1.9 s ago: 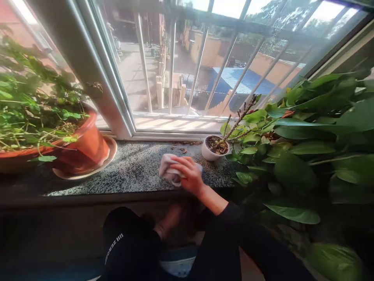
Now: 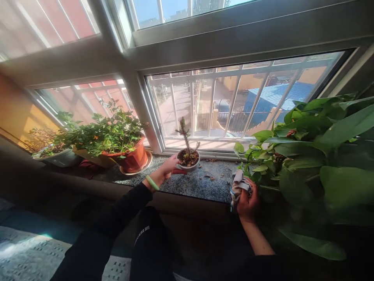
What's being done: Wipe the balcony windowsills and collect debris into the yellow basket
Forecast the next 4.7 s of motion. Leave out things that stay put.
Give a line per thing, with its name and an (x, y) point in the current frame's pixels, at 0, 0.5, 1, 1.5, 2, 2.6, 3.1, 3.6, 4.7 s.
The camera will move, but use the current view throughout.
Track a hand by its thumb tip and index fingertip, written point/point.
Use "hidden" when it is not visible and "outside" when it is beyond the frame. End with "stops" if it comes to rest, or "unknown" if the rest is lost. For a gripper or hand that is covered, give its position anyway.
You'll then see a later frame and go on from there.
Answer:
gray-white cleaning cloth: (238, 188) (237, 188) (236, 188) (235, 188) (229, 185) (204, 179) stops
small white pot with thorny plant: (188, 160) (165, 163) (165, 161) stops
left hand: (183, 164)/(186, 154) (162, 164)/(161, 161) (160, 161)/(158, 157) (166, 162)/(167, 162) (167, 162)/(168, 163) (182, 161)/(183, 160) (171, 159)/(171, 160) stops
right hand: (244, 187)/(242, 182) (241, 187)/(240, 183) (240, 188)/(240, 182) (239, 187)/(238, 182) (233, 183)/(231, 178) (209, 178)/(206, 173) stops

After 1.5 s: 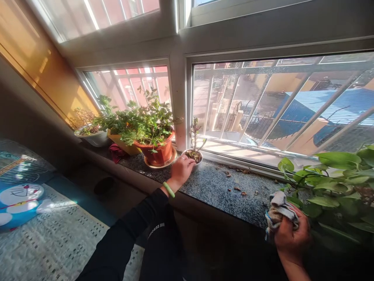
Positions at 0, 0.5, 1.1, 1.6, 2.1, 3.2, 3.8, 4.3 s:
gray-white cleaning cloth: (279, 213) (273, 208) (238, 192) stops
left hand: (194, 162)/(194, 162) (194, 162)/(195, 163) (212, 164)/(213, 163) (199, 160)/(198, 160) (199, 158)/(196, 161) (198, 159)/(196, 161) (216, 169)/(215, 168) (223, 178)/(224, 179)
right hand: (286, 214)/(284, 207) (279, 208)/(276, 201) (245, 192)/(241, 185) stops

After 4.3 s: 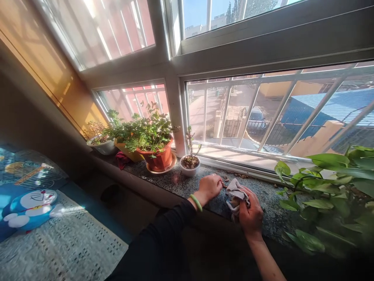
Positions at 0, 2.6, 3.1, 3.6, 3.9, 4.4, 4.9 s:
gray-white cleaning cloth: (236, 196) hidden (210, 162) (225, 165) (233, 167) (274, 210) (278, 215)
left hand: (220, 182)/(222, 184) (205, 175)/(199, 164) (206, 173)/(200, 163) (207, 174)/(201, 163) (207, 174)/(201, 163) (215, 177)/(217, 170) (266, 219)/(279, 212)

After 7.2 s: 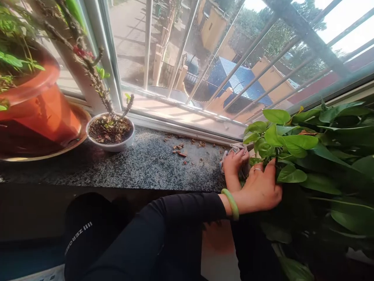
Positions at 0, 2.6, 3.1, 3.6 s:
gray-white cleaning cloth: (233, 156) (227, 153) (222, 151) (228, 163)
left hand: (279, 186)/(274, 159) (274, 184)/(276, 162) (270, 183)/(273, 163) (270, 183)/(269, 163)
right hand: (232, 153)/(240, 148) (230, 147)/(234, 141) (222, 149)/(222, 142) (226, 163)/(233, 157)

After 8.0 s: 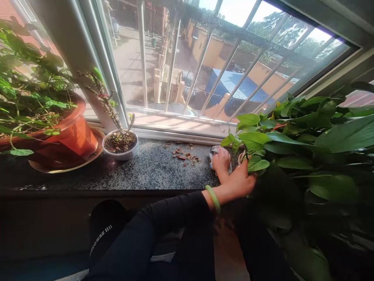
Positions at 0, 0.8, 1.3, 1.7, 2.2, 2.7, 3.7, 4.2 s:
gray-white cleaning cloth: (217, 157) (209, 154) (216, 153) (200, 150) (190, 147) (185, 151) (196, 153) (195, 152)
right hand: (218, 155)/(217, 150) (212, 151)/(210, 147) (215, 152)/(209, 146) (202, 148)/(198, 141) (196, 147)/(188, 140) (191, 148)/(182, 144) (199, 154)/(194, 147) (200, 153)/(193, 146)

